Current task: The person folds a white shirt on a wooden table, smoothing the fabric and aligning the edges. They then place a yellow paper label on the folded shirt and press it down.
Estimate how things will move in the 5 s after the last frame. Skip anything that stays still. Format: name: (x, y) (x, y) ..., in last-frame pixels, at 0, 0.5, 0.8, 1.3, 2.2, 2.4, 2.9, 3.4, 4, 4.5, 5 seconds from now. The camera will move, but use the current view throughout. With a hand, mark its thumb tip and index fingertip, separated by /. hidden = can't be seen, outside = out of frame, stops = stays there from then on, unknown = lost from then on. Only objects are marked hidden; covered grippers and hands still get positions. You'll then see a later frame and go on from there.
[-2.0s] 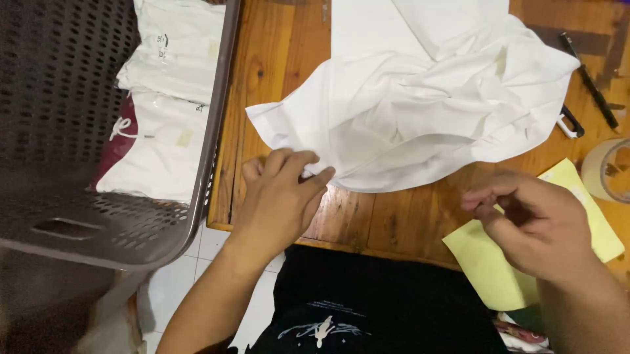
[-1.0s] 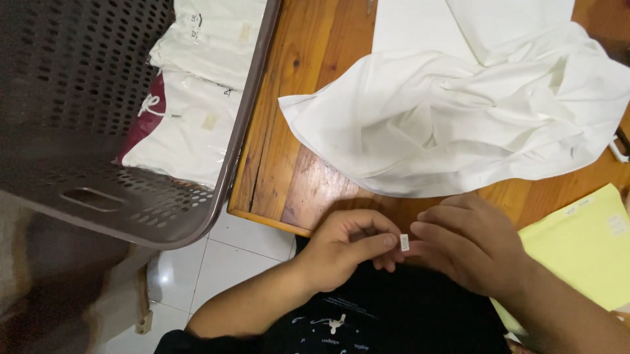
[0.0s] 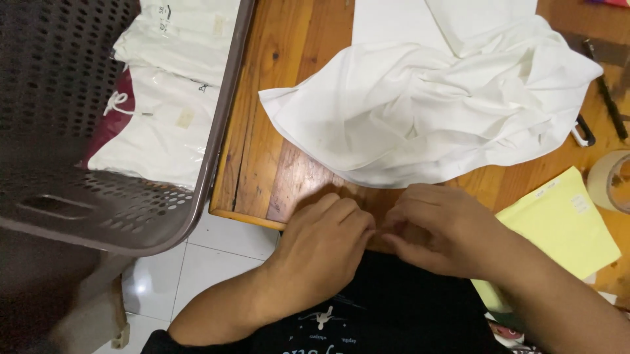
white shirt: (433, 106) (433, 106) (433, 106) (433, 97) (431, 105) (435, 107) (451, 110) (449, 111) (451, 119) (444, 123) (436, 120)
small white sticker label: hidden hidden hidden hidden hidden (436, 142) hidden hidden hidden hidden (349, 175)
left hand: (367, 225)/(363, 233) (365, 226)/(351, 239) (365, 217)/(365, 221) (312, 122)/(309, 94) (291, 110)/(289, 81) (287, 122)/(287, 89) (327, 124)/(310, 111) (319, 119)/(323, 90) (301, 150)/(304, 117) (330, 190)/(334, 177) (328, 174)/(326, 175)
right hand: (384, 240)/(387, 227) (377, 231)/(380, 226) (384, 218)/(384, 217) (410, 160)/(401, 125) (391, 193)/(407, 134) (414, 207)/(420, 143) (406, 154)/(410, 105) (377, 189)/(391, 157) (414, 200)/(412, 188) (402, 211)/(397, 179) (359, 184)/(361, 184)

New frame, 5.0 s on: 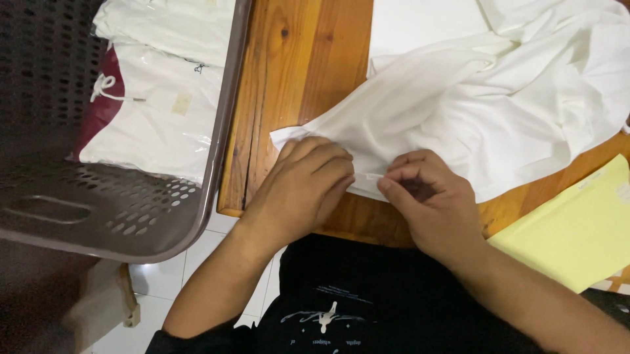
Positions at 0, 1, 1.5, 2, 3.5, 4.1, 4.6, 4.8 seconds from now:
white shirt: (472, 110) (467, 113) (467, 113) (467, 113) (487, 113) (507, 116) (533, 116) (533, 116)
yellow sticker backing sheet: (573, 228) (573, 228) (573, 228) (573, 228) (573, 228) (573, 228) (587, 234) (590, 252)
left hand: (351, 175)/(348, 176) (339, 179)/(369, 173) (333, 186)/(367, 174) (346, 183)/(364, 175) (388, 180)/(395, 178) (385, 111)/(395, 90) (527, 258)/(533, 257) (519, 252)/(532, 235)
right hand: (383, 183)/(385, 183) (390, 176)/(379, 183) (396, 189)/(390, 189) (391, 213)/(385, 175) (507, 160)/(489, 133) (618, 174)/outside (529, 249)/(591, 204) (523, 237)/(587, 207)

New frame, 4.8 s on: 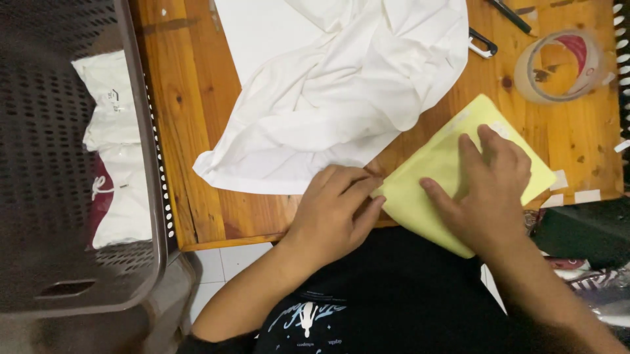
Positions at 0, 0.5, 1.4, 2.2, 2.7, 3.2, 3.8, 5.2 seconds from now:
white shirt: (343, 90) (343, 90) (343, 90) (343, 90) (343, 90) (338, 81) (349, 99) (327, 100)
yellow sticker backing sheet: (465, 175) (447, 187) (451, 176) (438, 184) (440, 178) outside outside outside
roll of clear tape: (558, 67) (558, 67) (558, 67) (558, 67) (558, 67) (558, 67) (558, 67) outside
left hand: (380, 197)/(381, 179) (381, 215)/(402, 194) (403, 175)/(404, 167) (405, 182)/(419, 160) (410, 172)/(423, 156) (323, 102)/(282, 53) (289, 125)/(289, 93) (346, 150)/(342, 128)
right hand: (423, 184)/(464, 136) (450, 167)/(498, 113) (485, 135)/(517, 117) (415, 167)/(426, 153) (467, 145)/(494, 90) outside outside outside

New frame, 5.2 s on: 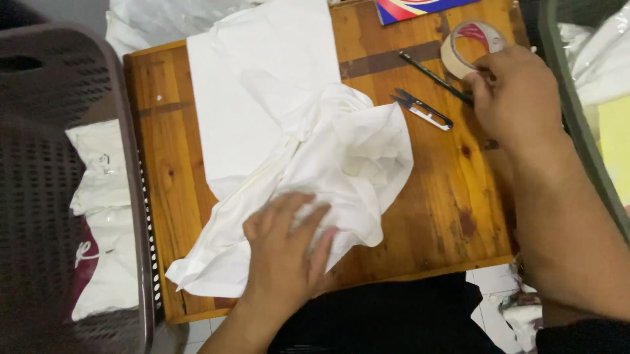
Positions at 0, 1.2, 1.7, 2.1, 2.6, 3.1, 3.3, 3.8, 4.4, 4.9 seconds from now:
white shirt: (310, 182) (346, 186) (333, 194) (336, 187) (322, 194) (311, 197) (307, 199) (310, 196) (316, 192) (308, 192)
roll of clear tape: (472, 51) (460, 95) (460, 95) (460, 95) hidden hidden hidden hidden hidden hidden
left hand: (330, 229)/(325, 209) (210, 240)/(196, 242) (207, 264)/(194, 282) (160, 252)/(144, 248) (264, 285)/(260, 256) (240, 278)/(239, 275) (219, 278)/(230, 291) (216, 286)/(222, 283) (169, 285)/(159, 272) (200, 275)/(175, 263)
right hand: (472, 77)/(476, 68) (527, 152)/(537, 138) (467, 167)/(458, 153) unknown

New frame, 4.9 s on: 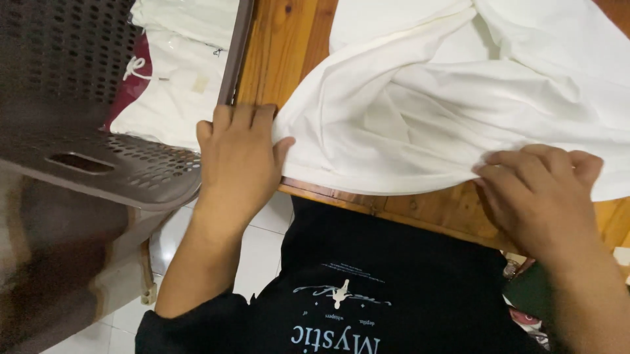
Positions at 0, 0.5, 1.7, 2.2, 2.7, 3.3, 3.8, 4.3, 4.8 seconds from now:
white shirt: (458, 103) (452, 113) (442, 113) (434, 115) (446, 112) (446, 108) (438, 112) stops
small white sticker label: hidden (325, 174) (320, 176) (312, 178) hidden hidden hidden hidden hidden
left hand: (289, 142)/(269, 115) (278, 168)/(256, 144) (276, 170)/(249, 167) (291, 166)/(279, 173) (339, 177)/(312, 142) (298, 170)/(290, 155) (259, 168)/(258, 156) (299, 177)/(296, 167) (322, 184)/(297, 162)
right hand: (475, 175)/(480, 168) (379, 210)/(381, 188) (369, 209)/(371, 187) (346, 197)/(343, 175) (349, 165)/(340, 165) (322, 173)/(339, 148) (314, 184)/(309, 155) (319, 163)/(321, 156) (342, 179)/(320, 138)

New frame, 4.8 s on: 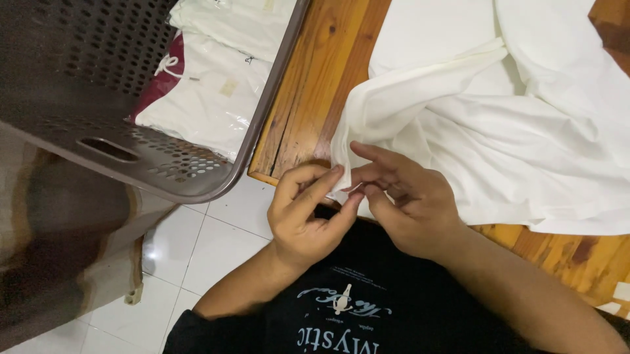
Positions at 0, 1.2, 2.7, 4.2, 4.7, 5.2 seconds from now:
white shirt: (477, 136) (477, 128) (523, 107) (509, 137) (508, 140) (500, 140)
left hand: (357, 189)/(338, 165) (288, 126)/(275, 128) (307, 79)/(306, 67) (311, 145)/(304, 133) (298, 139)/(297, 135) (310, 146)/(296, 135)
right hand: (373, 187)/(360, 145) (397, 224)/(418, 201) (440, 150)/(448, 142) (551, 213)/(555, 209) (573, 238)/(575, 235) (557, 240)/(555, 223)

